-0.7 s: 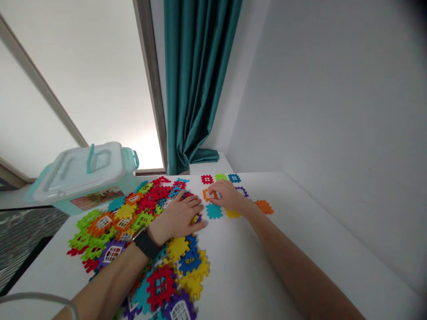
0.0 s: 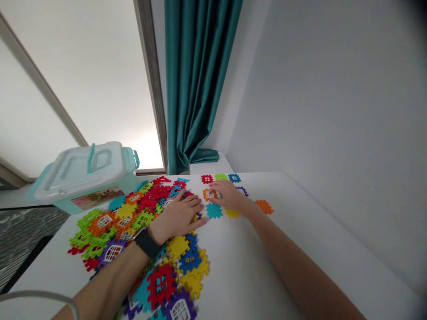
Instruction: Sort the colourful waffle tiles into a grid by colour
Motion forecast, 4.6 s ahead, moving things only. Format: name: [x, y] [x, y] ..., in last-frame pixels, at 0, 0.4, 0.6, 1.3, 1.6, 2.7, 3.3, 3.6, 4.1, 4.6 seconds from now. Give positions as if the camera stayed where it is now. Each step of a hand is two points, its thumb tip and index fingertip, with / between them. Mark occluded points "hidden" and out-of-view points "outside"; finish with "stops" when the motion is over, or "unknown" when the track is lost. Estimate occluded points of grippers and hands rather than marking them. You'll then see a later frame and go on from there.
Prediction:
yellow waffle tile: hidden [190, 221] [190, 221] [190, 221] [189, 223] [180, 225] stops
left hand: [207, 221]/[205, 212] [196, 212]/[197, 205] [188, 211]/[189, 207] [175, 230]/[181, 225] [169, 230]/[177, 227] [177, 238]/[172, 220] [171, 234]/[173, 216] [168, 235]/[176, 217] [174, 242]/[174, 218] [174, 239]/[173, 219]
right hand: [211, 199]/[211, 197] [210, 200]/[208, 199] [204, 204]/[201, 203] [192, 229]/[191, 224] [192, 227]/[190, 223] [189, 235]/[182, 229] [188, 234]/[181, 224] [190, 236]/[182, 229] [189, 237]/[184, 229] [193, 232]/[186, 231]

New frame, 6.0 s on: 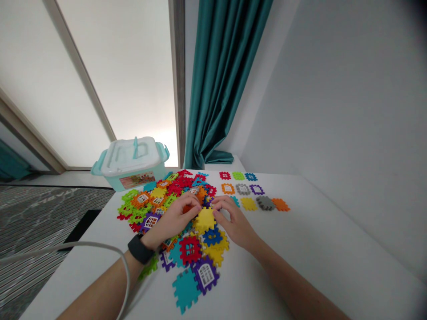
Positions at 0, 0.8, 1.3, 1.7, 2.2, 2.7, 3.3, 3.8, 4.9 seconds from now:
yellow waffle tile: [206, 217] [208, 206] [207, 206] [208, 208] [214, 208] [237, 202] [251, 200] stops
left hand: [202, 205]/[201, 214] [204, 216]/[201, 203] [203, 216]/[200, 199] [202, 216]/[200, 201] [208, 217]/[204, 204] [221, 220]/[221, 213] [236, 236]/[239, 232] stops
right hand: [214, 211]/[215, 216] [219, 212]/[214, 208] [214, 216]/[211, 210] [213, 216]/[211, 211] [215, 216]/[212, 206] [237, 210]/[236, 200] [251, 209]/[246, 197] [251, 209]/[247, 200] [250, 209]/[245, 201]

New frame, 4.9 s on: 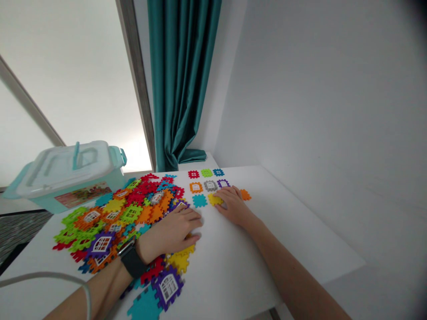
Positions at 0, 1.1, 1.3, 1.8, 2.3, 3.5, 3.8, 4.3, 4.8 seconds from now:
yellow waffle tile: [165, 235] [165, 235] [165, 235] [165, 235] [164, 234] [167, 215] stops
left hand: [200, 237]/[204, 230] [194, 230]/[197, 221] [181, 224]/[187, 217] [161, 230]/[166, 222] [159, 235]/[160, 229] [159, 226]/[159, 216] [158, 226]/[158, 213] [159, 227]/[160, 215] [159, 222]/[162, 220]
right hand: [217, 205]/[212, 198] [211, 213]/[204, 205] [203, 219]/[195, 213] [178, 233]/[172, 230] [171, 239]/[165, 235] [179, 224]/[170, 218] [182, 221]/[172, 215] [181, 223]/[172, 220] [182, 219]/[175, 218]

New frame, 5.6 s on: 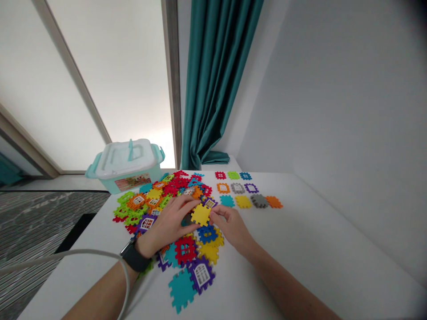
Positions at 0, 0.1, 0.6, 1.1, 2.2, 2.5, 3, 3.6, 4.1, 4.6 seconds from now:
yellow waffle tile: [201, 215] [200, 216] [203, 218] [205, 218] [202, 212] [203, 209] [202, 210] [202, 210] [207, 212] [226, 204]
left hand: [198, 225]/[200, 204] [198, 228]/[200, 207] [197, 231]/[198, 212] [199, 229]/[200, 213] [190, 211]/[194, 209] [199, 225]/[197, 206] [200, 222]/[197, 208] [197, 220]/[197, 207] [203, 222]/[201, 209] [209, 220]/[214, 208]
right hand: [211, 213]/[211, 223] [210, 214]/[211, 224] [212, 211]/[212, 220] [211, 209]/[212, 223] [208, 216]/[205, 201] [209, 215]/[208, 201] [210, 215]/[208, 205] [209, 220]/[205, 209] [210, 221]/[207, 210] [230, 213]/[225, 204]

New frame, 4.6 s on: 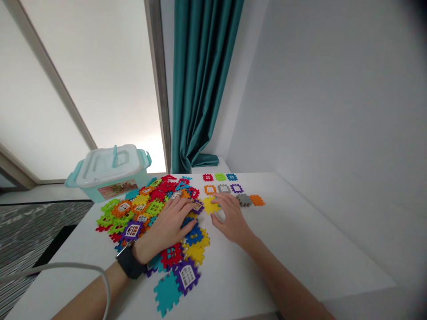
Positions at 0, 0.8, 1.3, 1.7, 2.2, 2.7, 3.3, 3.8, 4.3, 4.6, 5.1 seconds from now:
yellow waffle tile: [211, 205] [231, 200] [230, 200] stops
blue waffle tile with window: [193, 235] [193, 235] [193, 235] [193, 235] [193, 235] [193, 235] [193, 235] [193, 235] [193, 235] [193, 235] [190, 225]
left hand: [195, 222]/[199, 209] [220, 236]/[225, 229] [222, 239]/[226, 229] [221, 239]/[225, 229] [220, 239]/[224, 229] [220, 240]/[224, 228] [220, 240]/[224, 229] [211, 226]/[214, 218] [188, 225]/[193, 219] [187, 232]/[192, 222] [185, 234]/[190, 220]
right hand: [215, 214]/[210, 205] [234, 207]/[229, 198] [232, 207]/[228, 197] [232, 207]/[228, 198] [232, 207]/[228, 199] [232, 207]/[228, 199] [232, 207]/[229, 201] [225, 214]/[219, 207] [202, 234]/[198, 232] [198, 239]/[195, 233] [199, 239]/[195, 233]

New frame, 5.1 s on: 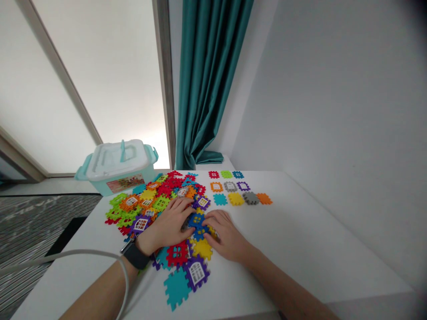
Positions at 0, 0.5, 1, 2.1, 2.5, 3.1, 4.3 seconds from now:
blue waffle tile with window: [198, 221] [198, 221] [198, 220] [196, 220] [195, 215] [187, 207] [194, 207]
left hand: [192, 230]/[197, 216] [191, 229]/[194, 219] [193, 229]/[198, 215] [195, 229]/[197, 214] [196, 222]/[195, 207] [190, 216]/[188, 198] [187, 214]/[190, 198]
right hand: [206, 235]/[203, 229] [207, 232]/[204, 229] [206, 230]/[207, 230] [202, 229]/[200, 223] [203, 225]/[198, 219] [194, 215]/[189, 209] [200, 216]/[196, 205]

